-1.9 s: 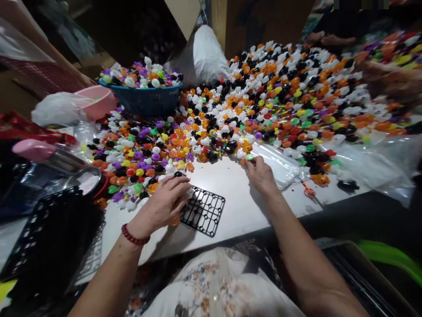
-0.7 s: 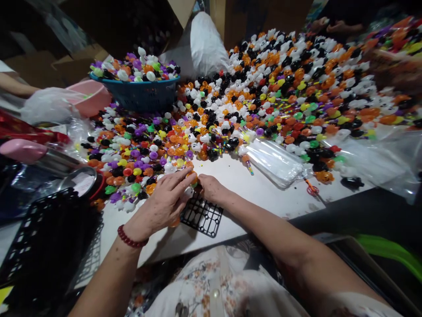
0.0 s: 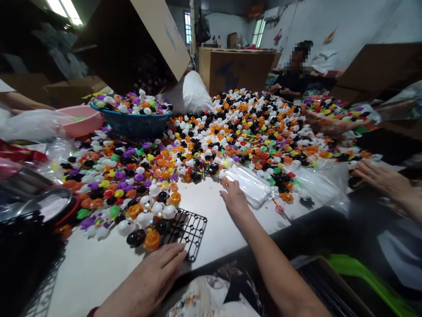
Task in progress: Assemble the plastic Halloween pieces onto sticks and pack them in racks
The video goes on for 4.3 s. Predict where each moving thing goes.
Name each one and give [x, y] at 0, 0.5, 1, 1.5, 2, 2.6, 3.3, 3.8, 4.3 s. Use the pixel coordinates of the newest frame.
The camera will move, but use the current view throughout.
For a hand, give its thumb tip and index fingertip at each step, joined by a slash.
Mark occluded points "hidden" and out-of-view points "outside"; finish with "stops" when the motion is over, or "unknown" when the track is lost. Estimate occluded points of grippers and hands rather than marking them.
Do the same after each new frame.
black plastic grid rack: [183, 232] [182, 218] [180, 216] [179, 211] [178, 206] [178, 209] [179, 215] stops
white ghost stick toy: [225, 182] [203, 198] [187, 228] hidden hidden [170, 224] [170, 224] [170, 224] hidden
black Halloween stick toy: hidden [224, 192] [224, 192] [224, 192] [224, 192] [224, 192] [205, 192] [187, 210] [181, 208]
left hand: [173, 271]/[190, 252] [175, 244]/[187, 230] [175, 250]/[179, 238] [141, 209]/[141, 195] [176, 248]/[180, 231] [177, 245]/[178, 231] [173, 260]/[175, 241] [162, 254]/[171, 235] [169, 231]/[179, 218]
right hand: [222, 191]/[223, 185] [209, 205]/[207, 211] [185, 221]/[188, 219] unknown

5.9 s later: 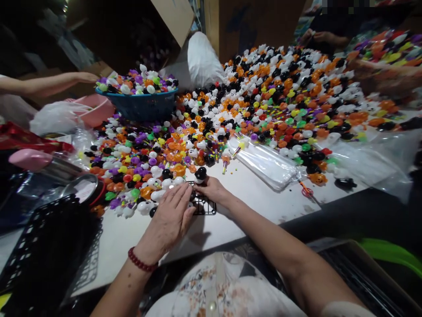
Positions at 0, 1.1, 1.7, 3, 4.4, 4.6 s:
black plastic grid rack: [196, 199] [195, 200] [195, 199] [193, 200] [189, 199] [189, 195]
black Halloween stick toy: [201, 174] hidden hidden hidden [185, 181] [185, 181]
white ghost stick toy: hidden [224, 157] [208, 168] hidden [201, 200] [199, 202]
left hand: [191, 208]/[195, 188] [200, 195]/[198, 177] [195, 193]/[196, 178] [193, 196]/[194, 176] [195, 224]/[197, 213] [195, 224]/[197, 214]
right hand: [192, 187]/[193, 185] [218, 166]/[224, 158] [200, 179]/[202, 178] unknown

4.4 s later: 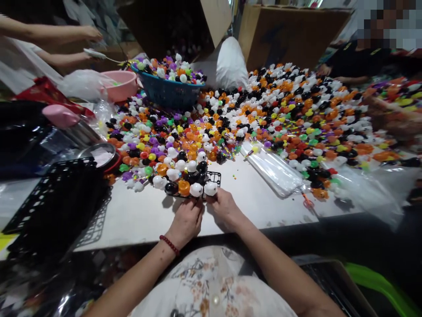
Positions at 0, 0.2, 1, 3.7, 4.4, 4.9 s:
right hand: [208, 196]/[207, 196] [209, 197]/[206, 197] [226, 134]/[227, 133] unknown

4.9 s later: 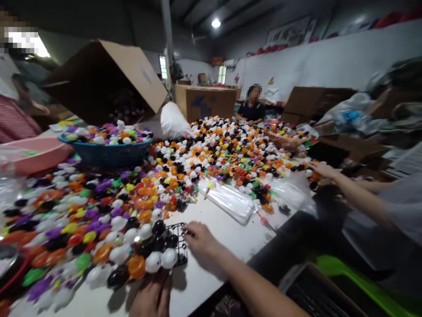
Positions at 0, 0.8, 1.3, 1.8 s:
black plastic grid rack: [164, 247] [162, 249] [163, 249] [166, 258]
white and yellow stick toy: [210, 185] [205, 191] [195, 214] [182, 220]
left hand: [165, 287]/[170, 273] [166, 286]/[168, 266] [167, 285]/[170, 269] [167, 296]/[172, 278]
right hand: [185, 238]/[179, 233] [207, 198]/[207, 196] [190, 223]/[193, 221] [175, 239]/[175, 238]

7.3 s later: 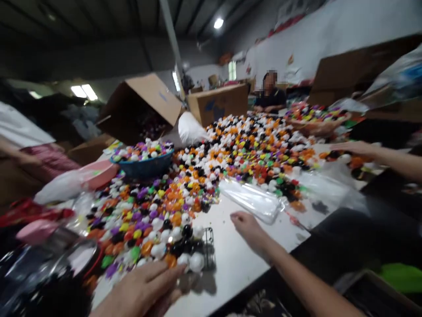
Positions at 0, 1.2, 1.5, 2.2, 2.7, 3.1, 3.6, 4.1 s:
black plastic grid rack: hidden [204, 247] [206, 249] [203, 251] [202, 252] [193, 250] stops
white and purple stick toy: hidden [211, 207] [203, 219] hidden hidden hidden hidden hidden
orange pumpkin stick toy: hidden hidden hidden hidden hidden hidden [214, 204] [217, 250]
right hand: [232, 219]/[228, 221] [205, 220]/[206, 217] [201, 230]/[200, 225] [201, 234]/[199, 234] [201, 236]/[199, 234] [205, 200]/[204, 199] [213, 219]/[214, 219] [214, 262]/[215, 263]

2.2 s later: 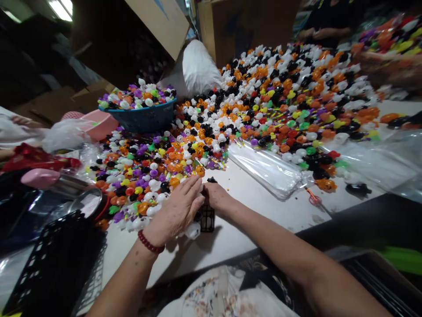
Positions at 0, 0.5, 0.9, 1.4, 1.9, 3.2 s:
black plastic grid rack: [199, 217] [198, 218] [185, 219] [194, 211] [193, 209] [188, 203]
orange pumpkin stick toy: hidden hidden hidden [218, 168] [215, 214] [207, 210]
left hand: [201, 197]/[205, 181] [203, 199]/[205, 183] [234, 291]/[256, 269] [212, 253]/[216, 236] [212, 245]/[215, 228] [209, 239]/[209, 223]
right hand: [200, 197]/[198, 195] [200, 198]/[198, 196] [208, 162]/[207, 160] [215, 184]/[216, 183] [210, 224]/[212, 225] [215, 169]/[212, 168]

